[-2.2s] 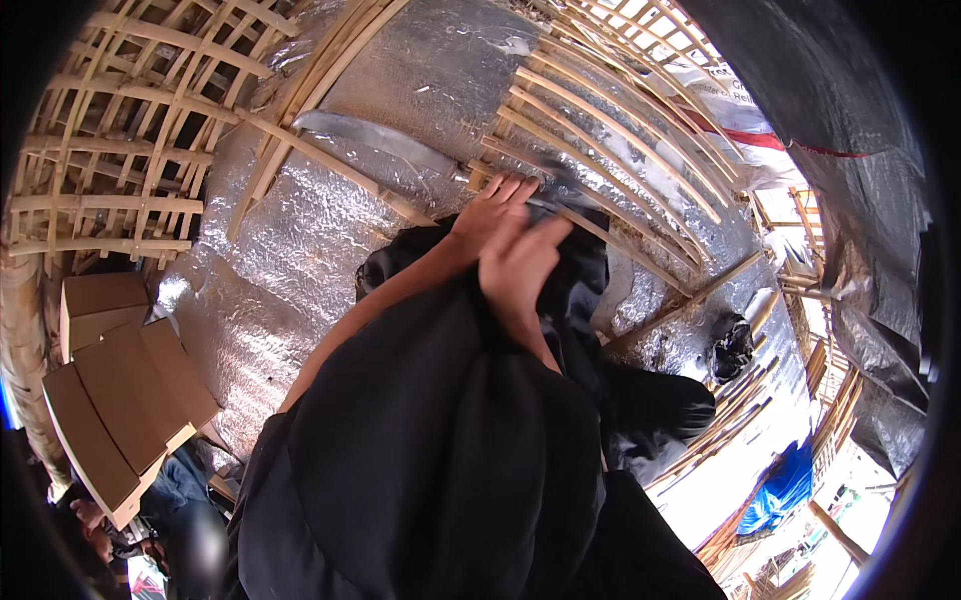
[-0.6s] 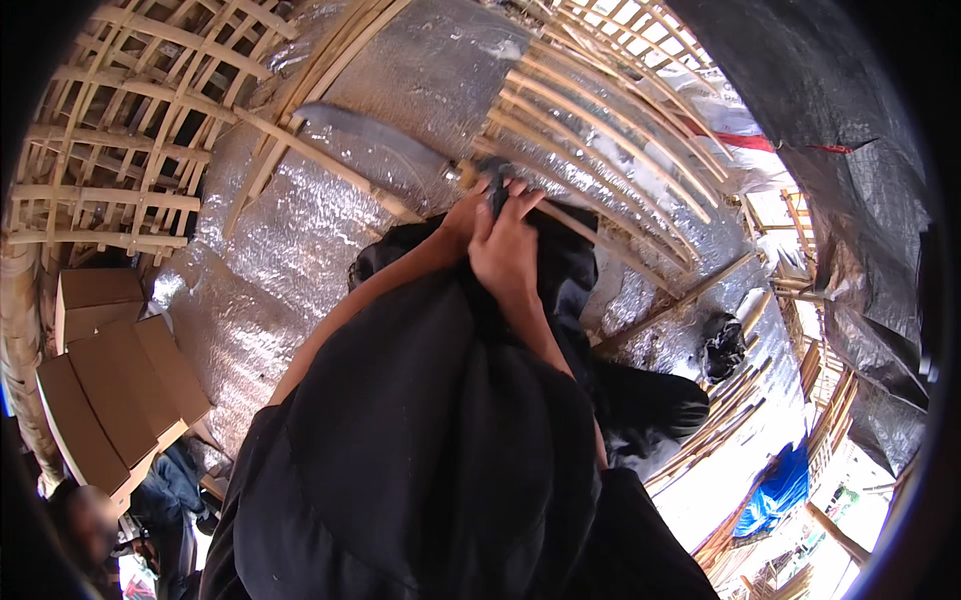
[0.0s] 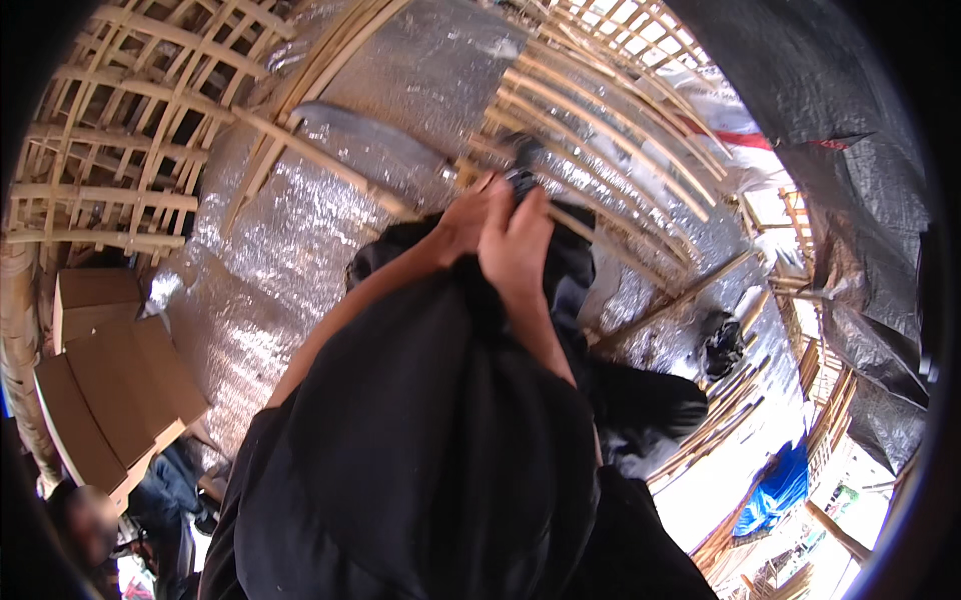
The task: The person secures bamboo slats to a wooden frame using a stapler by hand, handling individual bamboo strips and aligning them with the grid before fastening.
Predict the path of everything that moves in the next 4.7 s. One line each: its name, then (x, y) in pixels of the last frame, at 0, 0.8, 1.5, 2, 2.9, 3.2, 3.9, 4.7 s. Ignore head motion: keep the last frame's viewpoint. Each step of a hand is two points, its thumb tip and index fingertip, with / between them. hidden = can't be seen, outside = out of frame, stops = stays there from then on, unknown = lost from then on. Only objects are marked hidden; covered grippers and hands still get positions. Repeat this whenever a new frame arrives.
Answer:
black claw hammer: (520, 177) (545, 177) (504, 172) (493, 190) (568, 174) (569, 156) (498, 120) (453, 125)
thin bamboo slat: (580, 228) (580, 228) (580, 228) (580, 228) (580, 228) (583, 206) (564, 194) (545, 188)
left hand: (509, 214)/(524, 187) (516, 210)/(522, 183) (527, 202)/(536, 179) (531, 208)/(555, 176) (516, 211)/(532, 181) (493, 178)/(509, 146) (450, 130)/(454, 112) (427, 132)/(425, 110)
right hand: (500, 180)/(530, 173) (515, 185)/(524, 192) (495, 175)/(527, 164) (494, 202)/(541, 187) (544, 177)/(556, 186) (551, 159)/(558, 175) (496, 142)/(510, 105) (477, 138)/(467, 104)

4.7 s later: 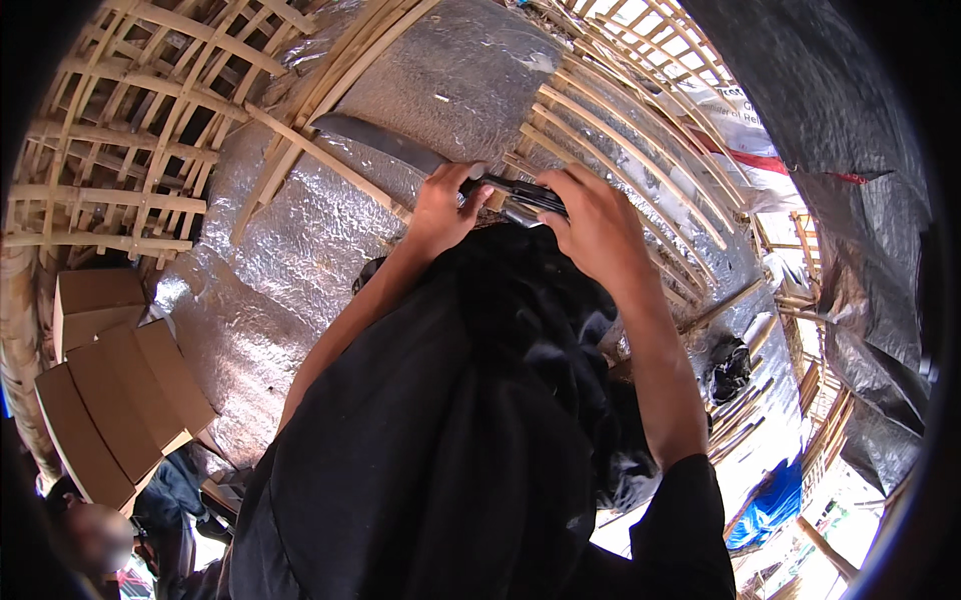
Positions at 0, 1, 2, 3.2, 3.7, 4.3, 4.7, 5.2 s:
black claw hammer: (520, 193) (517, 163) (472, 219) (588, 314) (605, 336) (599, 327) stops
thin bamboo slat: (592, 246) (632, 269) (612, 260) (612, 260) (612, 260) (612, 260) (612, 260) (601, 247)
left hand: (484, 191)/(483, 166) (645, 201)/(628, 215) (538, 187)/(523, 212) (655, 303)/(655, 274) (589, 218)/(582, 207) (590, 221)/(581, 208) (553, 213)/(550, 201) (534, 203)/(539, 190)
right hand: (551, 218)/(542, 177) (645, 245)/(660, 232) (622, 279)/(627, 271) (655, 356)/(664, 337) (653, 362)/(667, 345) (757, 360)/(758, 358) (736, 368)/(738, 365) (740, 336)/(746, 334)

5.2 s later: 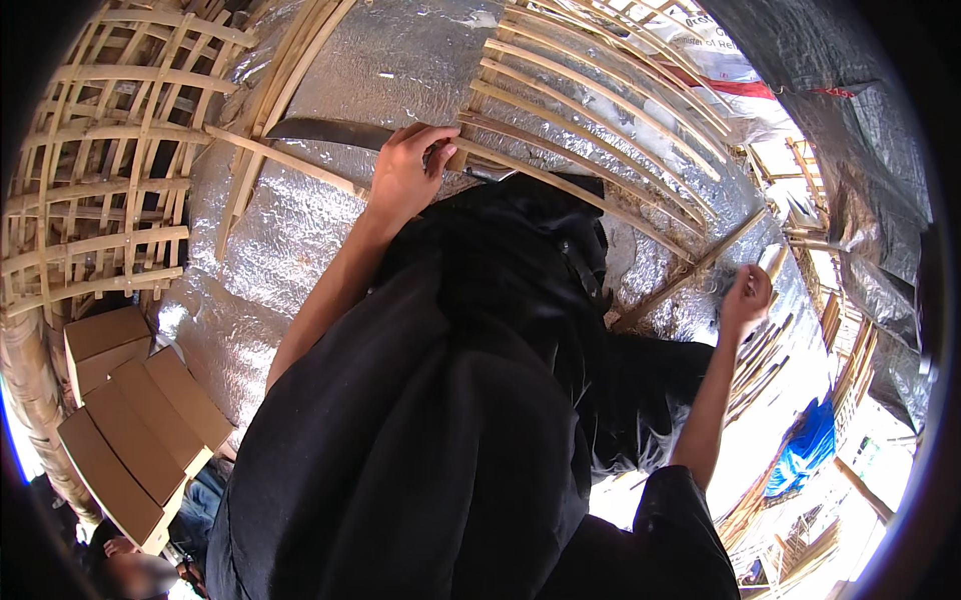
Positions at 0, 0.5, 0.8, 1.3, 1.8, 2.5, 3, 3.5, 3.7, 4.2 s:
left hand: (457, 146)/(460, 131) (442, 139)/(443, 125) (426, 139)/(428, 124) (445, 141)/(445, 128) (453, 129)/(446, 130) (463, 135)/(459, 123) (505, 147)/(497, 141) (499, 151)/(498, 140) (489, 142)/(487, 130) (467, 140)/(464, 127)
right hand: (746, 271)/(753, 268) (469, 134)/(472, 127) (450, 130)/(453, 126) (465, 135)/(469, 128) (485, 131)/(490, 124) (481, 136)/(474, 131) (600, 177)/(599, 159) (557, 114)/(550, 105) (541, 110)/(537, 111) (488, 121)/(485, 114)

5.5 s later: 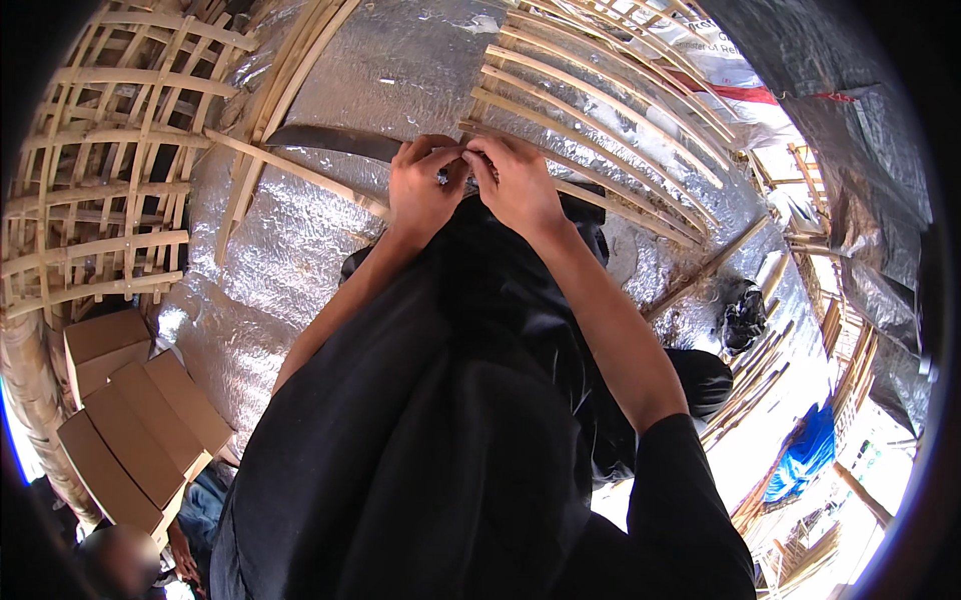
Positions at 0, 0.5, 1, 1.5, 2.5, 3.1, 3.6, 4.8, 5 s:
black claw hammer: hidden (580, 274) (684, 302) (684, 350) (507, 142) (488, 157) (509, 138) (505, 149) (511, 149)
thin bamboo slat: (586, 195) (605, 205) (628, 202) (620, 203) (567, 178) (562, 183) (560, 178) stops
left hand: (463, 163)/(462, 152) (490, 163)/(486, 159) (515, 162)/(511, 156) (510, 165)/(505, 158) (451, 146)/(448, 141) (443, 150)/(440, 139) (436, 150)/(439, 138) stops
right hand: (469, 157)/(473, 152) (578, 268)/(592, 248) (691, 307)/(699, 281) (694, 357)/(689, 344) (495, 161)/(508, 159) (485, 170)/(501, 157) (495, 152)/(509, 143) (495, 166)/(507, 151) (494, 167)/(506, 162)

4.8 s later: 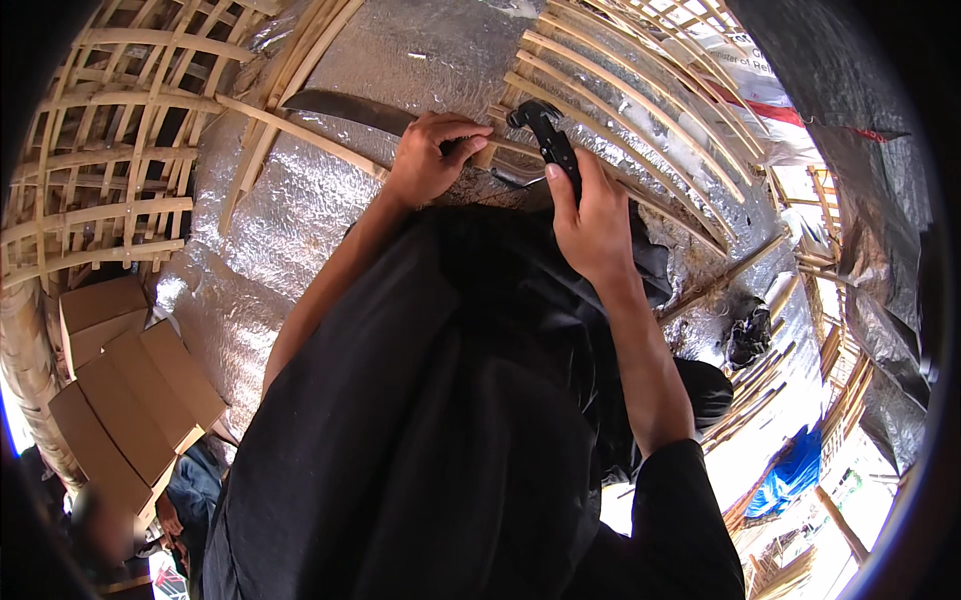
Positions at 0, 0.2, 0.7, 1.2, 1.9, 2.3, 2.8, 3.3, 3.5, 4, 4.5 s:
black claw hammer: (553, 144) (554, 145) (537, 140) (546, 167) (554, 186) (536, 138) (529, 140) (521, 152) (515, 162) (536, 150) (543, 155)
thin bamboo slat: (616, 186) (613, 180) (595, 190) (614, 194) (623, 210) (599, 189) (592, 194) (589, 202) (581, 206) (593, 205) (615, 211)
left hand: (483, 139)/(488, 127) (481, 134)/(484, 122) (471, 149)/(477, 135) (490, 147)/(497, 134) (492, 162)/(495, 147) (466, 143)/(468, 133) (460, 150)/(462, 138) (458, 153)/(464, 141) (458, 158)/(464, 142) (468, 152)/(475, 135) (474, 173)/(495, 132)
right hand: (555, 166)/(568, 150) (550, 166)/(561, 161) (536, 161)/(549, 145) (549, 188)/(568, 165) (555, 205)/(577, 184) (527, 160)/(550, 146) (519, 163)/(540, 147) (513, 172)/(534, 155) (509, 177)/(529, 157) (527, 168)/(546, 149) (539, 173)/(558, 151)

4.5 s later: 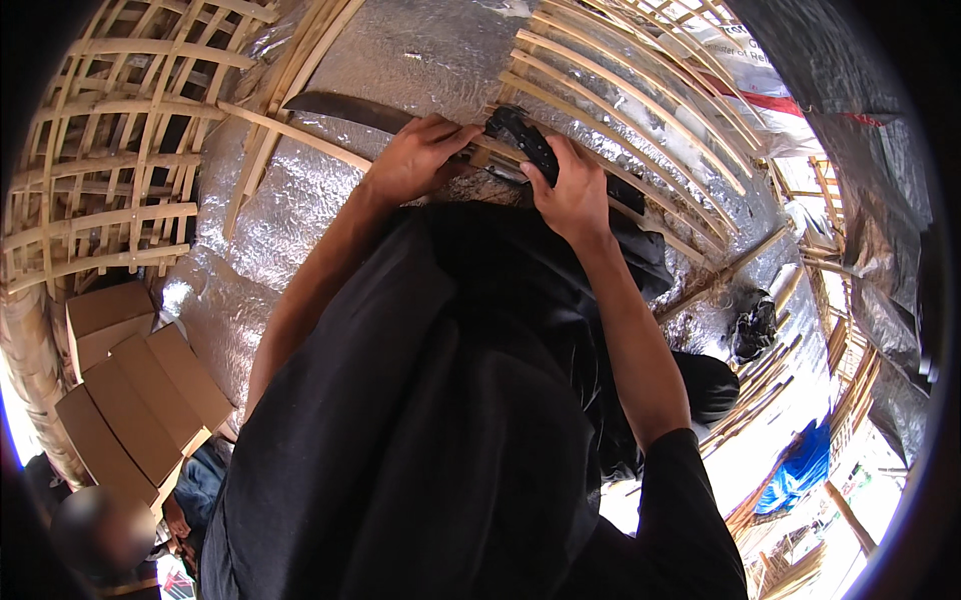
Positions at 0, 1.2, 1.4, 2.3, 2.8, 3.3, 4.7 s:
black claw hammer: (530, 145) (546, 144) (563, 148) (532, 173) (517, 194) (516, 217) (605, 188)
thin bamboo slat: (604, 198) (622, 215) (615, 217) (611, 227) stops
left hand: (464, 165)/(482, 125) (517, 213)/(530, 160) (513, 209)/(523, 159) (525, 222)/(529, 175) (518, 244)/(520, 192) (518, 246)/(518, 197) (515, 233)/(533, 179)
right hand: (526, 163)/(545, 141) (542, 165)/(557, 137) (545, 175)/(566, 145) (529, 190)/(552, 165) (512, 225)/(541, 205) (494, 234)/(527, 209) (575, 206)/(605, 201)

